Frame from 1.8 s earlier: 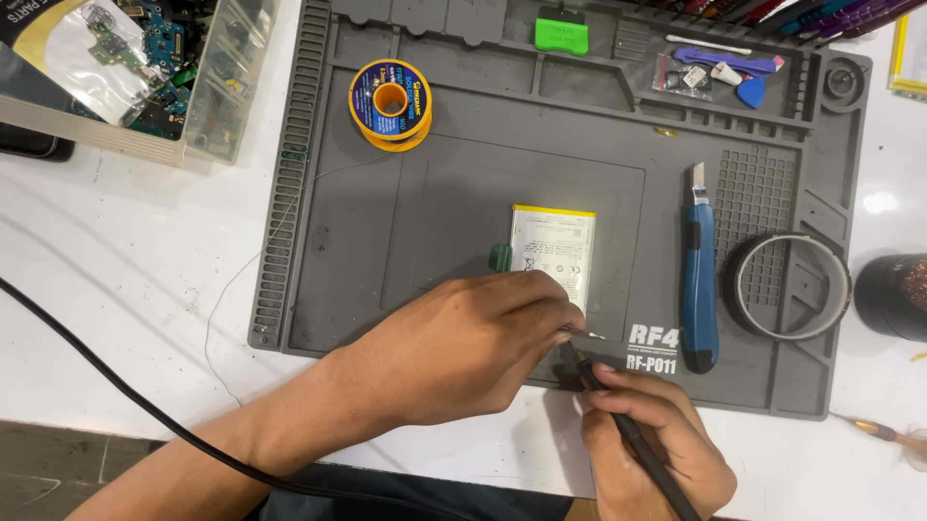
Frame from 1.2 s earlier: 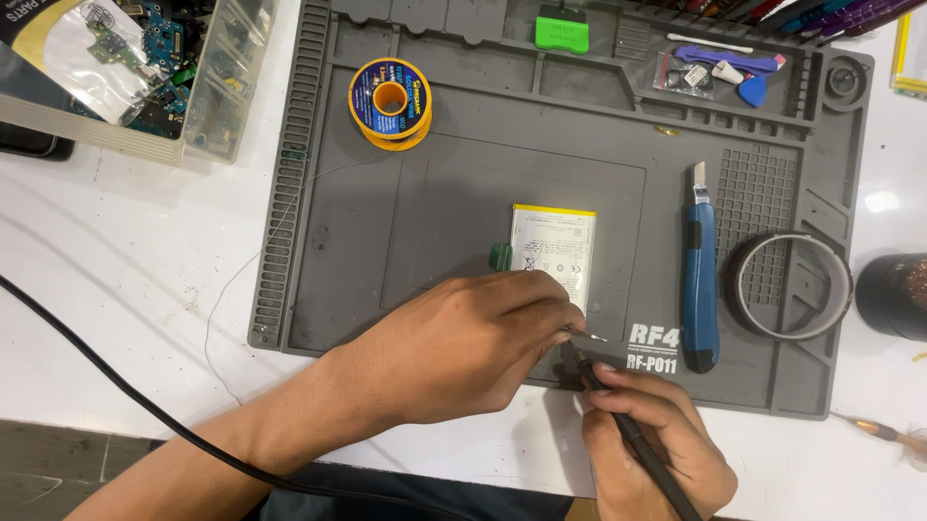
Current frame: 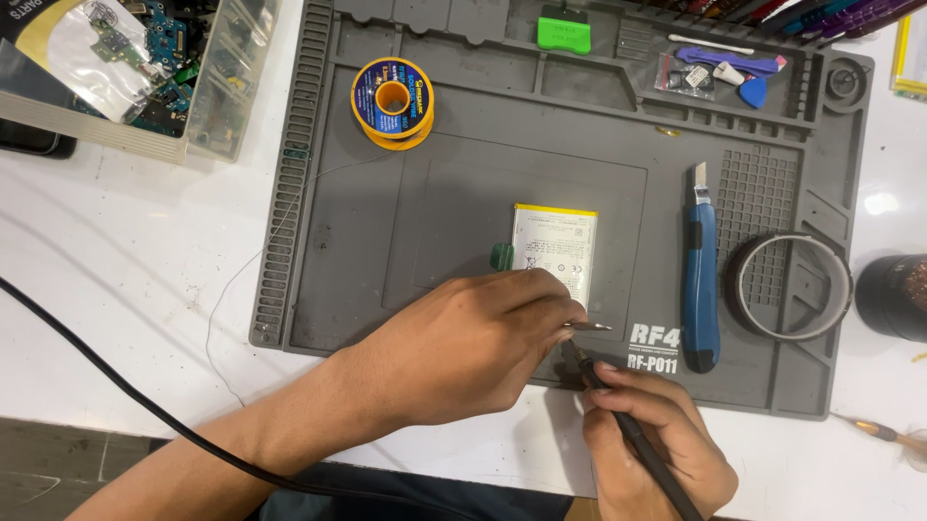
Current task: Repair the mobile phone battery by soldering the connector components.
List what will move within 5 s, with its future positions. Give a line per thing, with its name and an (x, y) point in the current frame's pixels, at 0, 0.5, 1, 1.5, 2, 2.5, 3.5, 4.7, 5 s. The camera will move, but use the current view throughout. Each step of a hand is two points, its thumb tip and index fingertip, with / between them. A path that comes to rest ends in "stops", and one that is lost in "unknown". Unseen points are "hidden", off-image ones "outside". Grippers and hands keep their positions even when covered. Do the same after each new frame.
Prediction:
black soldering iron: (627, 426) (628, 425) (628, 426) (634, 427) (614, 429) (615, 428) (605, 430) (616, 429) (615, 429)
right hand: (595, 396)/(590, 398) (595, 398)/(590, 398) (596, 397)/(590, 399) (601, 402)/(601, 405) (582, 393)/(578, 406) (583, 391)/(578, 401) (581, 399)/(572, 406) (586, 392)/(579, 403) (586, 392)/(581, 402)

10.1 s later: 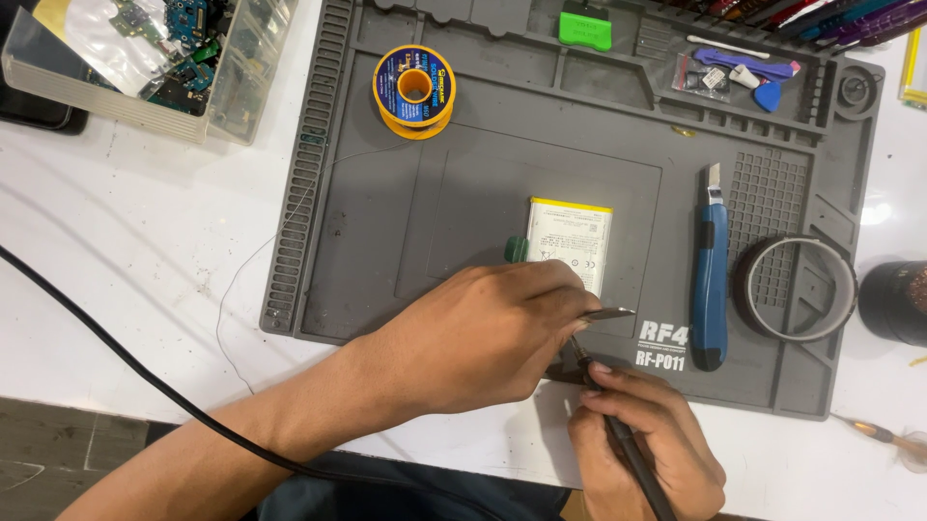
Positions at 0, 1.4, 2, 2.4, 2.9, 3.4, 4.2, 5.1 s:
black soldering iron: (616, 427) (602, 430) (613, 433) (620, 433) (623, 432) (651, 433) (643, 429) (625, 430)
metal tweezers: (605, 314) (604, 313) (604, 313) (604, 313) (604, 314) (526, 241) (585, 282) (584, 285)
left hand: (570, 323)/(592, 308) (570, 322)/(589, 308) (572, 324)/(589, 307) (572, 326)/(589, 308) (572, 324)/(592, 306) (531, 278)/(533, 281) (575, 305)/(592, 309) (572, 308)/(579, 314)
right hand: (591, 391)/(583, 398) (586, 386)/(572, 400) (596, 398)/(584, 410) (604, 397)/(591, 409) (604, 400)/(592, 409) (629, 401)/(628, 417) (616, 398)/(611, 414) (597, 393)/(592, 405)

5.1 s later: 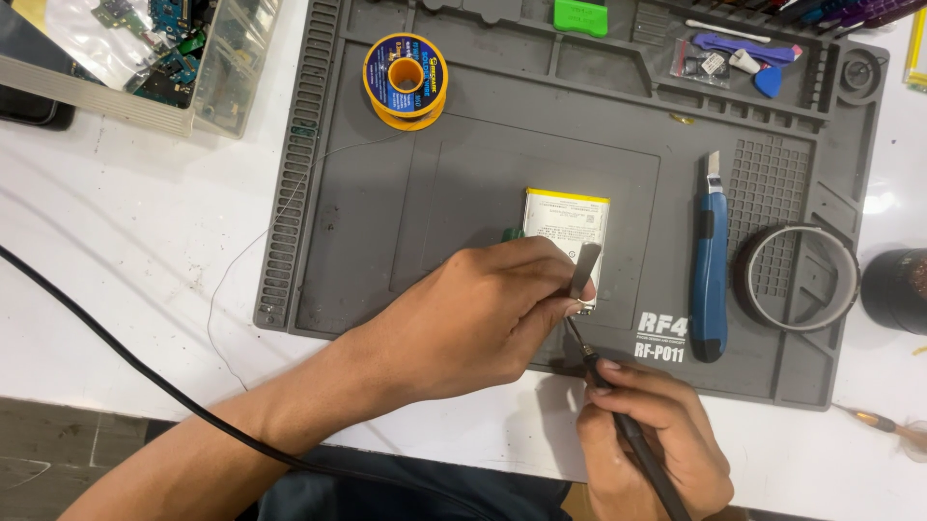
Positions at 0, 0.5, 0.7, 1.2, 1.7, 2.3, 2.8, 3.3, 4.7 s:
metal tweezers: (581, 275) (577, 284) (580, 286) (578, 286) (578, 284) (588, 292) (588, 292) (577, 285) (584, 282)
left hand: (569, 298)/(577, 305) (565, 305)/(560, 315) (566, 305)/(561, 314) (567, 303)/(552, 312) (562, 301)/(561, 311) (570, 308)/(585, 300) (569, 311)/(577, 306) stops
right hand: (595, 385)/(591, 397) (600, 379)/(593, 392) (601, 386)/(597, 396) (600, 372)/(592, 389) (614, 387)/(603, 391) (616, 387)/(605, 394) (605, 381)/(595, 394) (594, 377)/(590, 392) (594, 375)/(591, 390)

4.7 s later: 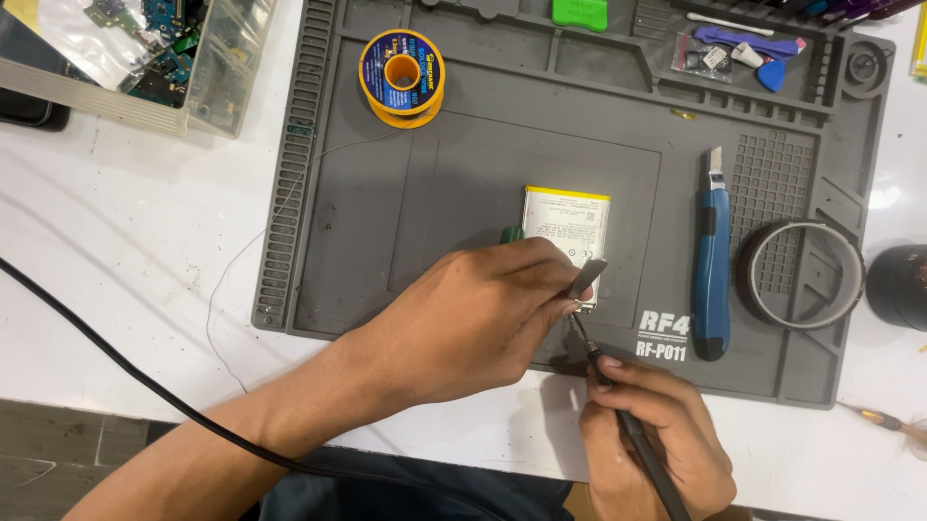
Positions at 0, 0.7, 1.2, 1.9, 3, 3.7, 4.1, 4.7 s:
metal tweezers: (584, 281) (587, 291) (585, 293) stops

